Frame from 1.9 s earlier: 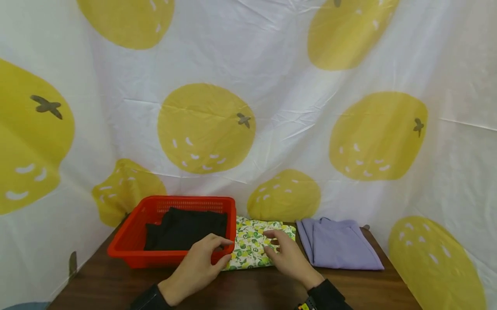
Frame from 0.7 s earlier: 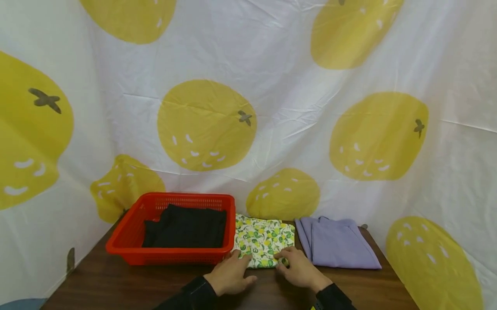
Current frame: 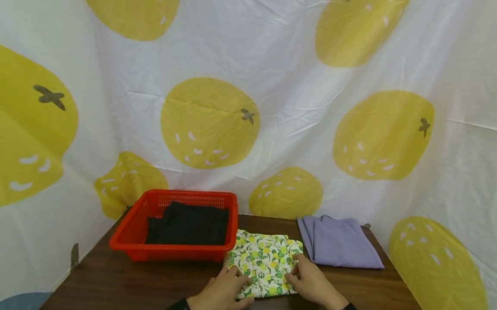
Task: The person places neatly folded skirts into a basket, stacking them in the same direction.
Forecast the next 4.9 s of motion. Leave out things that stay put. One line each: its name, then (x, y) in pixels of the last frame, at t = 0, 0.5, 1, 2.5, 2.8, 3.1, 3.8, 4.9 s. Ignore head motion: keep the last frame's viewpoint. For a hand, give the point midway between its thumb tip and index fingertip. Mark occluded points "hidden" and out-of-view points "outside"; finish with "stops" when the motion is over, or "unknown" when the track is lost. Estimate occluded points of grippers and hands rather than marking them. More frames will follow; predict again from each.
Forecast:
folded lemon-print skirt: (264, 263) (263, 276) (263, 277) (266, 277) (263, 277) (262, 277) (268, 278) (280, 275)
left hand: (250, 283) (242, 297) (229, 282) (236, 264) (232, 269) (227, 272) (235, 283) (253, 265)
right hand: (281, 257) (282, 271) (284, 271) (292, 280) (287, 278) (291, 280) (294, 267) (287, 260)

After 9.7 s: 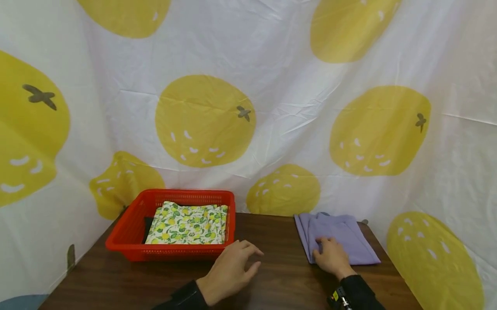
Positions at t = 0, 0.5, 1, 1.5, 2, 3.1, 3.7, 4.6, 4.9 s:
folded lavender skirt: (336, 239) (324, 245) (306, 254) (297, 260) (284, 271) (259, 284) stops
left hand: (257, 254) (268, 264) (274, 269) (265, 276) (251, 290) (224, 305) (216, 279) (225, 274) (227, 274)
right hand: (307, 239) (296, 245) (282, 254) (271, 262) (259, 277) (235, 298) (256, 276) (279, 265) (276, 267)

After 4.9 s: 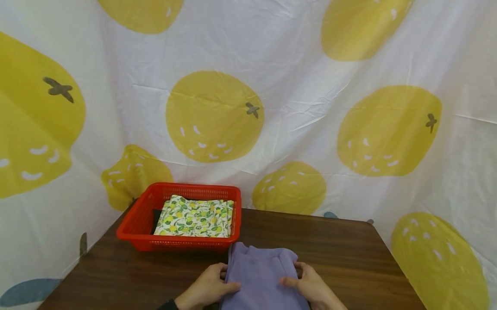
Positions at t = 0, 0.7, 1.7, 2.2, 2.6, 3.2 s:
folded lavender skirt: (263, 279) (264, 279) (269, 261) (248, 235) (225, 218) (202, 206)
left hand: (232, 268) (244, 264) (246, 239) (227, 214) (209, 201) (189, 191)
right hand: (280, 263) (275, 261) (285, 237) (266, 214) (247, 203) (227, 195)

